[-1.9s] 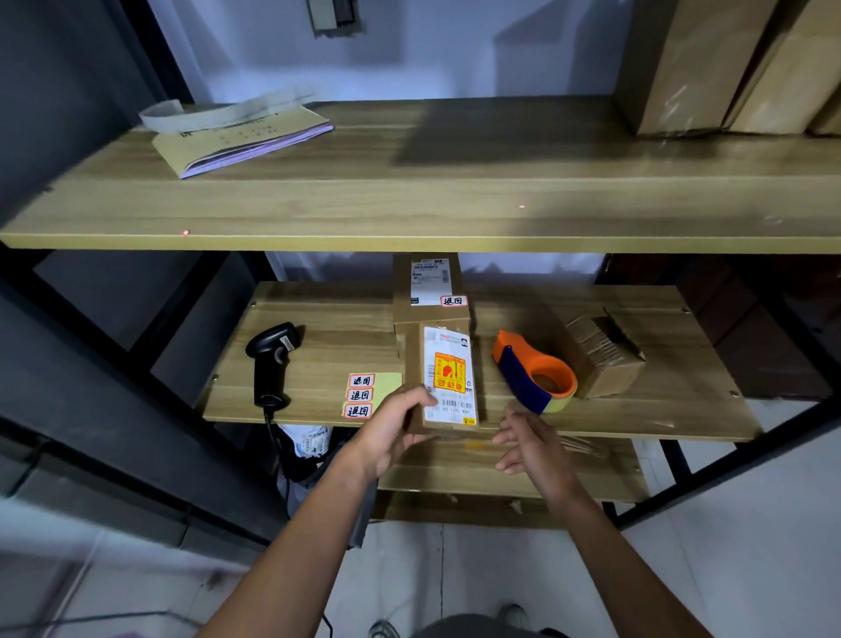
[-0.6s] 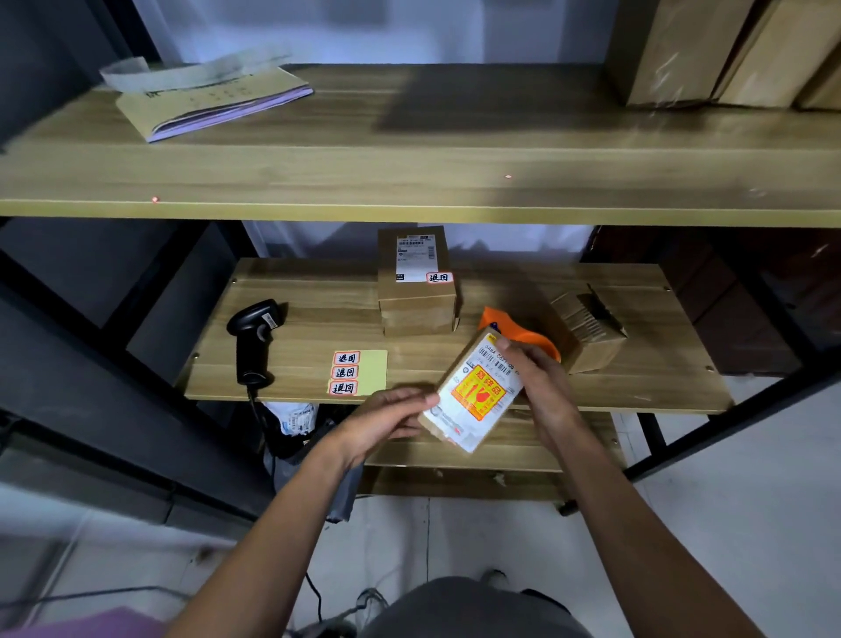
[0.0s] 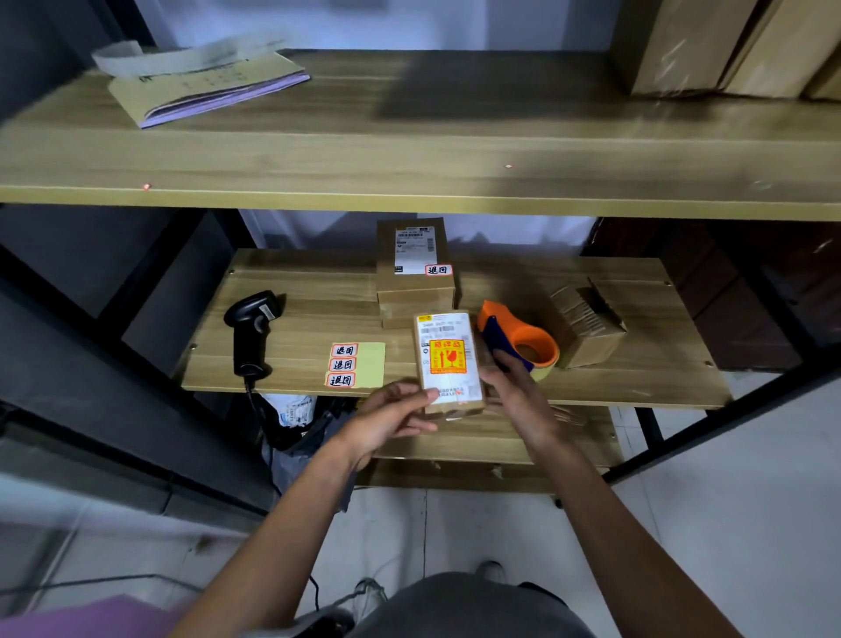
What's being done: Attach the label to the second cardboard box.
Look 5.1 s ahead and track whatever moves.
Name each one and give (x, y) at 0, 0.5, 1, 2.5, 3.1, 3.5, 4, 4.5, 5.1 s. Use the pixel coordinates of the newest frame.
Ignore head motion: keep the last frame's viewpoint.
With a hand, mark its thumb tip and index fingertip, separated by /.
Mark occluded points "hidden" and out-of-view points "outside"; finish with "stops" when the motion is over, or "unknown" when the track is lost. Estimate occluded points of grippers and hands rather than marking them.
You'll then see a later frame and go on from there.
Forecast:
small cardboard box with yellow fragile sticker: (448, 362) (435, 359) (432, 351) (416, 351) stops
yellow sticker backing sheet: (355, 364) (355, 364) (355, 364) (357, 375) (392, 328) (436, 322) (437, 353) (446, 376) (434, 372)
red-bordered white label: (344, 350) (344, 350) (344, 350) (347, 358) (378, 307) (420, 297) (415, 334) (433, 347) (439, 345)
left hand: (438, 396)/(435, 396) (419, 372)/(425, 384) (428, 374)/(428, 376) (360, 395)/(361, 400) (397, 359)/(399, 353) (432, 351)/(434, 346) (435, 361)/(434, 349) (446, 376)/(447, 355) (431, 377)/(432, 358)
right hand: (476, 367)/(483, 352) (440, 398)/(450, 368) (459, 394)/(456, 361) (446, 376)/(455, 362) (428, 347)/(427, 356) (455, 339)/(448, 325) (466, 354)/(468, 345) (448, 350)/(452, 345) (459, 342)/(458, 344)

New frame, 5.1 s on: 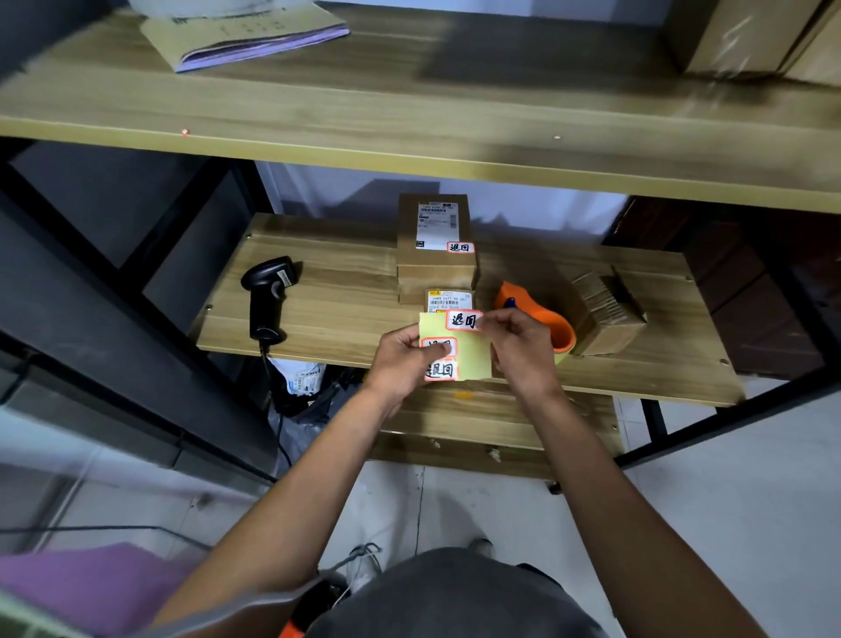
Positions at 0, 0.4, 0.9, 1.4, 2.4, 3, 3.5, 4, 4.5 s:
yellow sticker backing sheet: (455, 347) (392, 320) (377, 328) (368, 322) stops
red-bordered white label: (464, 320) (486, 333) (484, 340) (482, 343) (471, 358) (463, 389) (457, 369) (446, 348) (436, 342)
left hand: (449, 353)/(451, 334) (390, 327)/(382, 322) (373, 331)/(363, 326) (366, 325)/(350, 313) (453, 365)/(452, 362) (447, 399)/(450, 399) (442, 370)/(443, 375) (433, 349)/(435, 352) (423, 337)/(416, 348)
right hand: (481, 319)/(479, 322) (499, 334)/(498, 335) (500, 343)/(497, 344) (496, 344)/(494, 346) (487, 361)/(485, 361) (479, 390)/(476, 391) (473, 373)/(470, 375) (460, 345)/(461, 349) (444, 334)/(448, 344)

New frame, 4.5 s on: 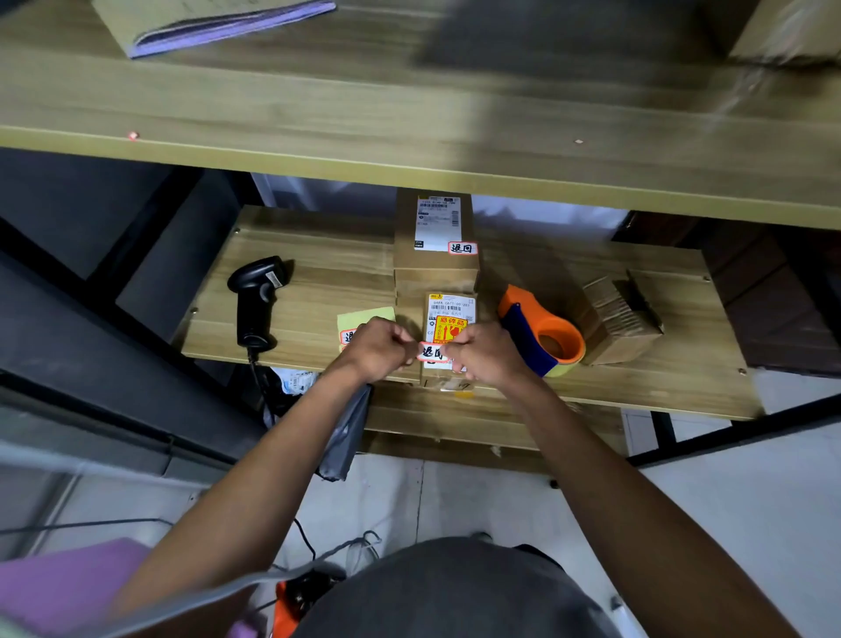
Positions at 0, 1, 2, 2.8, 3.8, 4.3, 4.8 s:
left hand: (421, 348)/(414, 360) (426, 351)/(419, 358) (427, 354)/(433, 321) (442, 376)/(438, 329) stops
right hand: (444, 345)/(448, 356) (447, 351)/(452, 360) (447, 353)/(459, 357) (451, 348)/(457, 355) (420, 344)/(452, 355) (433, 363)/(447, 358) (449, 352)/(454, 357)

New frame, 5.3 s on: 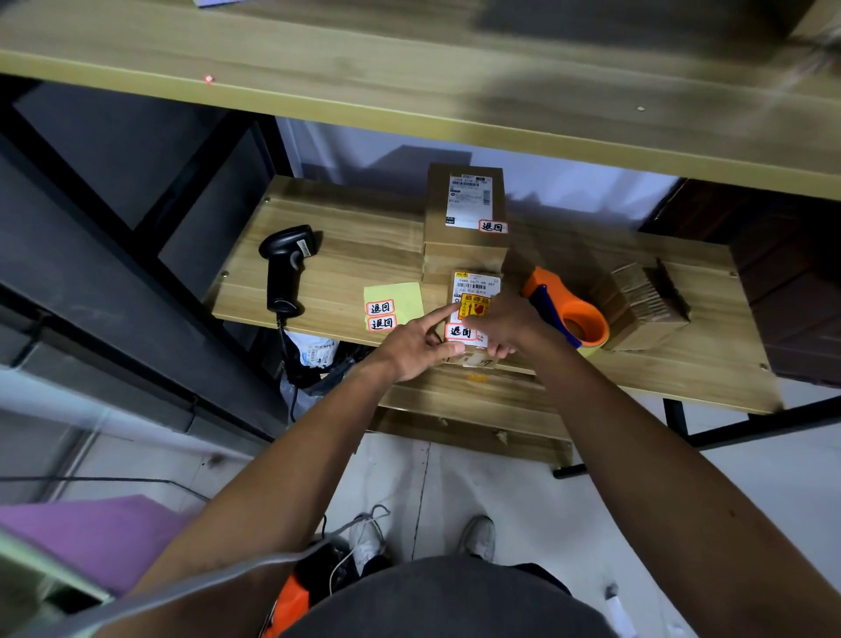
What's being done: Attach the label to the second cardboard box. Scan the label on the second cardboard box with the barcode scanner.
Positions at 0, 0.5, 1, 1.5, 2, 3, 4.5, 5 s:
left hand: (465, 349)/(459, 302) (465, 348)/(459, 303) (467, 347)/(462, 302) (465, 347)/(460, 302) (465, 349)/(460, 303) (443, 336)/(456, 308) (282, 292)/(272, 289) (301, 283)/(305, 299)
right hand: (465, 320)/(479, 325) (444, 325)/(479, 336) (461, 337)/(477, 335) (476, 332)/(486, 328) (474, 316)/(484, 328) (470, 326)/(484, 328) (308, 305)/(302, 299) (324, 290)/(314, 292)

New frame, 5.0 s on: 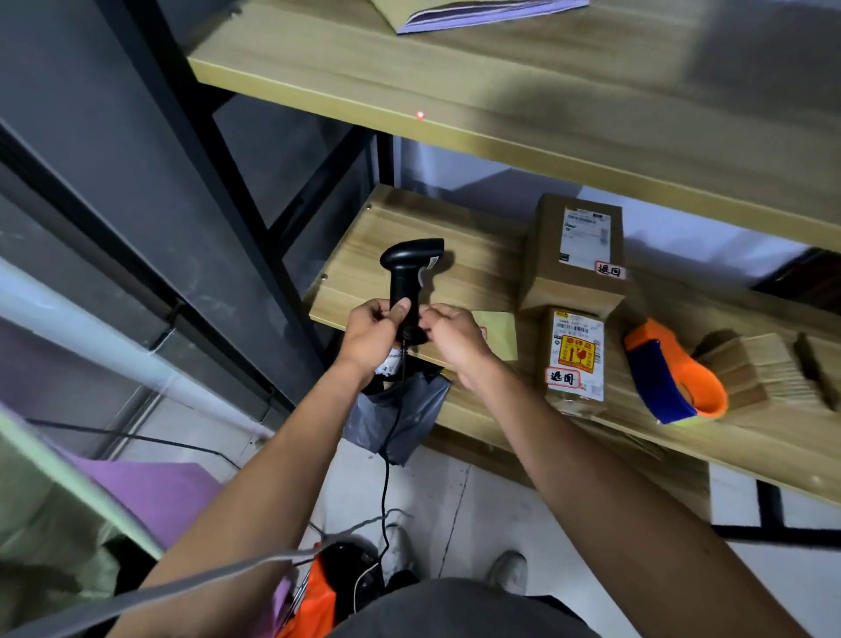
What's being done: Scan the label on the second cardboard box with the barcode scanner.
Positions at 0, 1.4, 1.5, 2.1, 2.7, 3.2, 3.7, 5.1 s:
red-bordered white label: (562, 378) (548, 383) (549, 386) (553, 395) (558, 397) (550, 391) (550, 387) (550, 384)
black barcode scanner: (407, 279) (562, 397) (568, 405) (594, 407) (598, 409) (531, 351) (425, 279) (413, 287)
left hand: (407, 302)/(406, 318) (577, 412)/(575, 421) (579, 424)/(576, 438) (618, 431)/(596, 448) (621, 436)/(599, 458) (546, 368)/(538, 360) (428, 279)/(419, 294) (520, 353)/(519, 350)
right hand: (428, 312)/(418, 312) (574, 399)/(598, 405) (573, 405)/(592, 411) (578, 413)/(589, 408) (574, 414)/(587, 410) (574, 408)/(586, 415) (570, 403)/(581, 410) (576, 396)/(584, 405)

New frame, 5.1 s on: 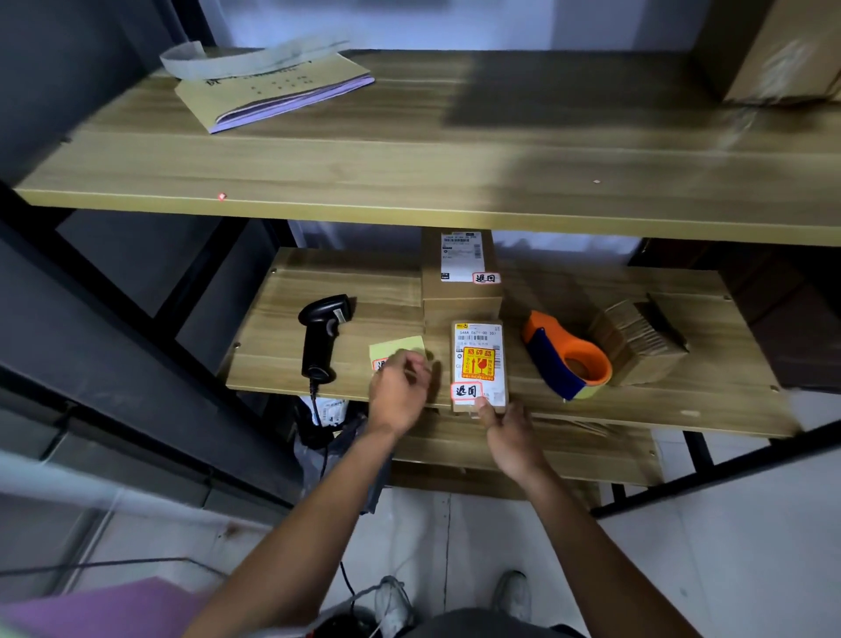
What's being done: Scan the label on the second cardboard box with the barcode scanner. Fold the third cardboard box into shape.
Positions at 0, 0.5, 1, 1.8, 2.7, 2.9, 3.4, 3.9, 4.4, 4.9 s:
small cardboard box with yellow fragile sticker: (478, 367) (479, 364) (480, 364) (484, 367) (520, 359) (528, 353) (550, 334) (550, 331) (537, 311) (526, 307)
red-bordered white label: (465, 391) (464, 383) (467, 382) (471, 387) (509, 371) (515, 365) (538, 348) (538, 345) (527, 322) (516, 318)
orange and blue tape dispenser: (566, 357) (566, 357) (566, 357) (566, 357) (575, 348) (581, 352) (606, 350) (615, 350) stops
worn cardboard box with loose flaps: (639, 341) (639, 341) (639, 341) (639, 341) (639, 341) (645, 343) (664, 342) (669, 338) stops
left hand: (424, 369)/(423, 367) (484, 375)/(455, 386) (457, 379)/(458, 390) (465, 377)/(467, 392) (504, 377)/(500, 370) (509, 369)/(508, 364) (545, 363)/(546, 358) (453, 326)/(468, 273) (424, 323)/(447, 291) (446, 330)/(457, 296)
right hand: (481, 395)/(498, 402) (480, 386)/(511, 391) (481, 384)/(527, 382) (485, 385)/(512, 396) (566, 379)/(585, 359) (576, 387)/(584, 373) (599, 388)/(609, 376) (558, 378)/(559, 346) (551, 354)/(545, 320) (548, 355)/(545, 317)

